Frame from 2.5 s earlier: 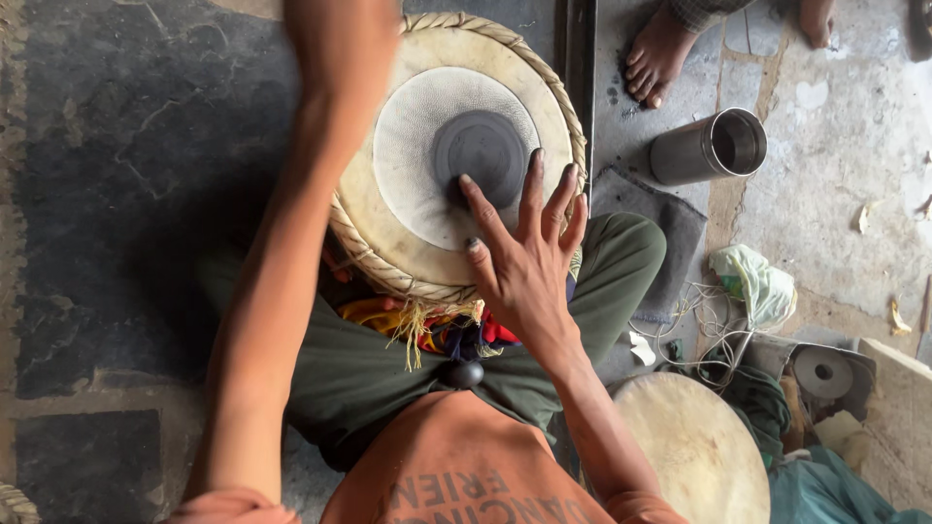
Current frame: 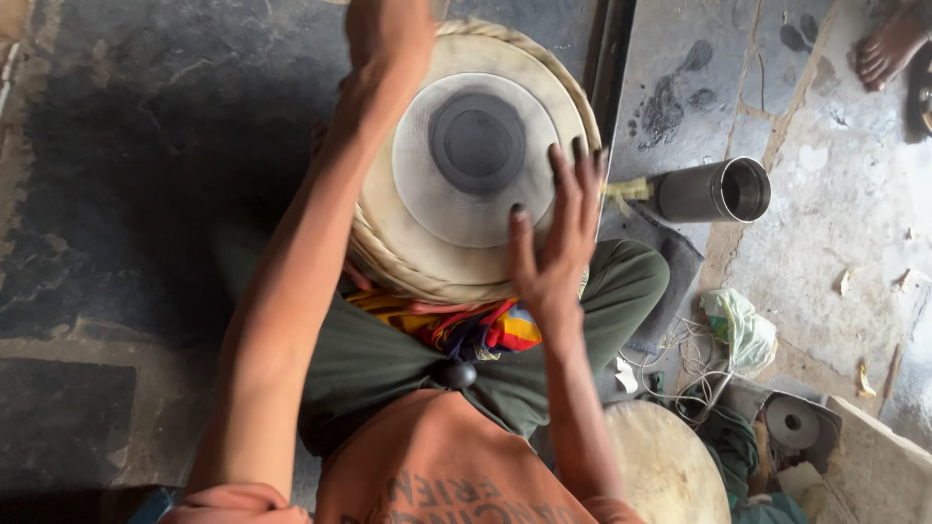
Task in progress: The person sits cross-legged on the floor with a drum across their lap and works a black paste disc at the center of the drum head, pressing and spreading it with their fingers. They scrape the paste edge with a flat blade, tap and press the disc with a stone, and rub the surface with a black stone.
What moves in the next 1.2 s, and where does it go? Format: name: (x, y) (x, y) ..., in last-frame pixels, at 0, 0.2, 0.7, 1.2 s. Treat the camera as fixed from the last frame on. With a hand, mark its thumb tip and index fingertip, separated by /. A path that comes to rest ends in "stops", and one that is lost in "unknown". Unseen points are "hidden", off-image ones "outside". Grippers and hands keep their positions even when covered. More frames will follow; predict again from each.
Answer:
left hand: outside (340, 7)/(331, 9) outside outside
right hand: (523, 207)/(557, 151) (537, 176)/(547, 120) (459, 233)/(454, 174) (490, 233)/(512, 172)

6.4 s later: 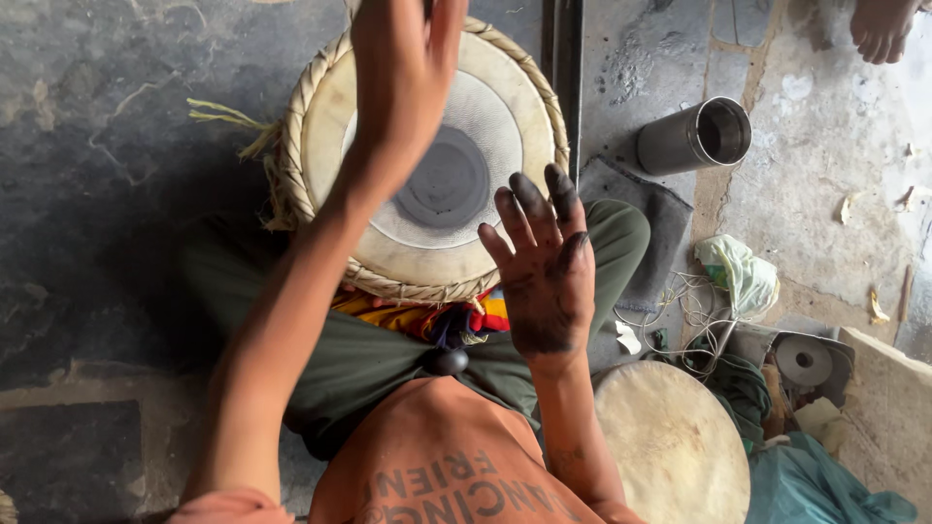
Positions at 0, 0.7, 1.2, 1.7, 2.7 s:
flat flexible metal blade: hidden (627, 287) (632, 303) (637, 309) (582, 347)
left hand: (455, 13)/outside (499, 269)/(530, 247) (491, 283)/(519, 272) (502, 276)/(524, 264) (539, 300)/(570, 305)
right hand: (580, 250)/(551, 177) (660, 322)/(635, 241) (638, 339)/(598, 285) (632, 336)/(596, 268) (618, 354)/(611, 331)

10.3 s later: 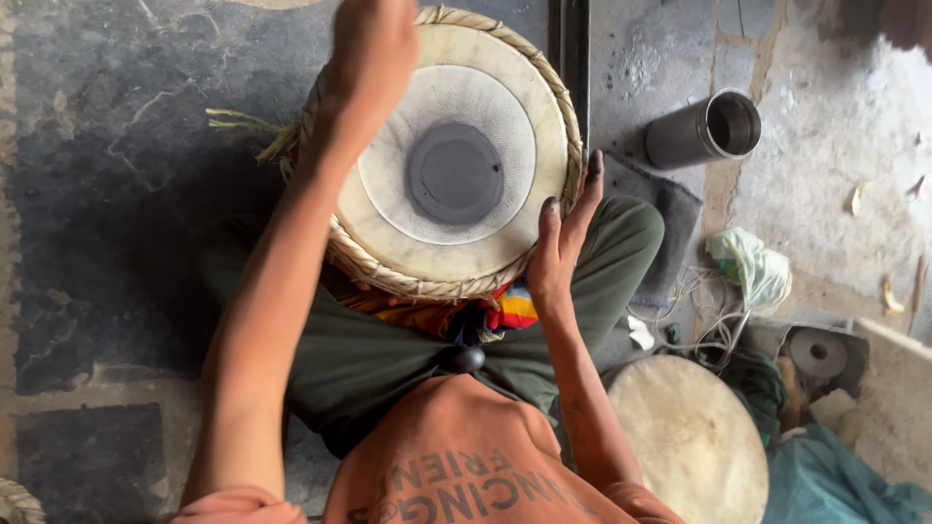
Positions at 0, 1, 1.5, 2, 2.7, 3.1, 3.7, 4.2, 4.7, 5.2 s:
drum with black center disc: (446, 153) (318, 122) (333, 137) (350, 137) (368, 139) (414, 147) (438, 158) stops
flat flexible metal blade: hidden (409, 349) (409, 349) (409, 349) (409, 349) (409, 349) (409, 349) (409, 349) (409, 349) (452, 349)
left hand: outside (386, 349)/(368, 306) (277, 299)/(152, 183) (201, 145)/(198, 121) (266, 152)/(256, 146) (264, 160)/(271, 150) (350, 189)/(346, 186) (188, 184)/(177, 170) (297, 328)/(299, 312) (450, 355)/(463, 336)
right hand: (547, 200)/(603, 151) (443, 138)/(492, 63) (463, 152)/(505, 87) (487, 172)/(530, 113) (495, 189)/(537, 132) (540, 193)/(579, 135) (554, 206)/(591, 154) (555, 204)/(593, 154) (553, 203)/(608, 150) (609, 245)/(635, 222)

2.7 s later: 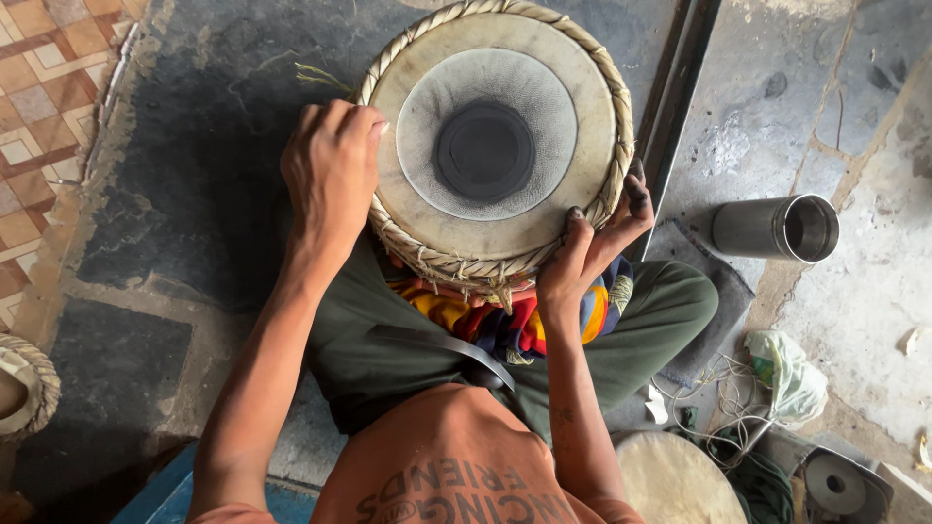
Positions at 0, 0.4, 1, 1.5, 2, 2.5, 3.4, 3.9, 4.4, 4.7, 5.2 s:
drum with black center disc: (492, 143) (526, 162) (541, 177) stops
flat flexible metal blade: (451, 344) (451, 344) (451, 344) (451, 344) (451, 344) (498, 356) (626, 391) (618, 356) (627, 359) (599, 383) (566, 336)
left hand: (383, 129)/(378, 121) (388, 135)/(396, 128) (448, 183)/(445, 179) (320, 136)/(317, 121) (349, 295)/(355, 281) (474, 368)/(491, 353) (601, 366)/(582, 359) (595, 331)/(582, 337) (627, 471)/(578, 358) (638, 449)/(571, 373) (557, 317)/(519, 345)
right hand: (576, 222)/(634, 181) (615, 238)/(670, 196) (623, 255)/(674, 217) (624, 254)/(676, 217) (625, 252)/(693, 218) (664, 308)/(695, 295) (645, 431)/(621, 373) (634, 368)/(602, 346) (618, 369)/(656, 318) (662, 387)/(654, 366) (650, 373)/(675, 338)

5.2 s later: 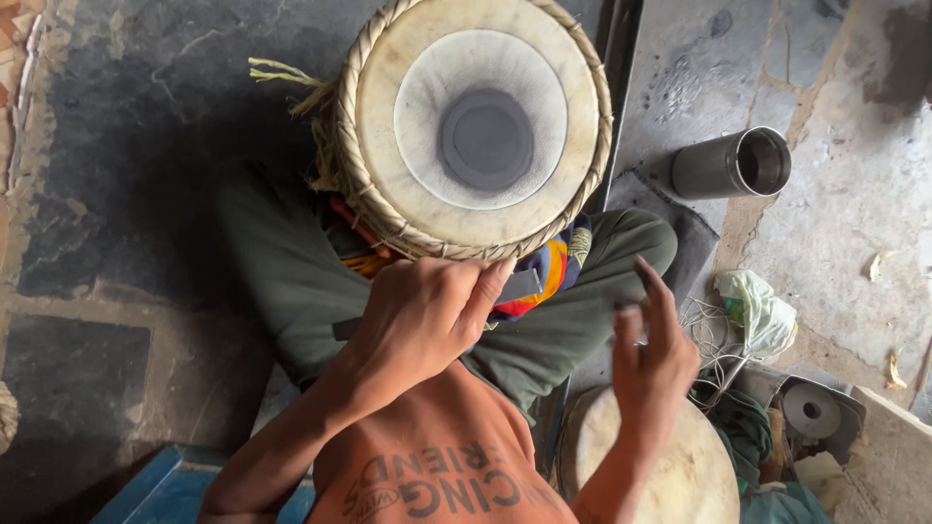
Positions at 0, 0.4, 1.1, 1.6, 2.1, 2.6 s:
flat flexible metal blade: (513, 285) (500, 308) (496, 133) (493, 162) (494, 174) (630, 189)
left hand: (505, 269)/(473, 304) (507, 273)/(490, 296) (412, 170)/(428, 139) (415, 195)/(435, 163) (411, 202)/(433, 172) (511, 258)/(517, 240)
right hand: (614, 321)/(634, 283) (525, 304)/(524, 297) (556, 191)/(559, 174) (554, 219)/(558, 202) (564, 227)/(571, 210) (562, 236)/(646, 202)

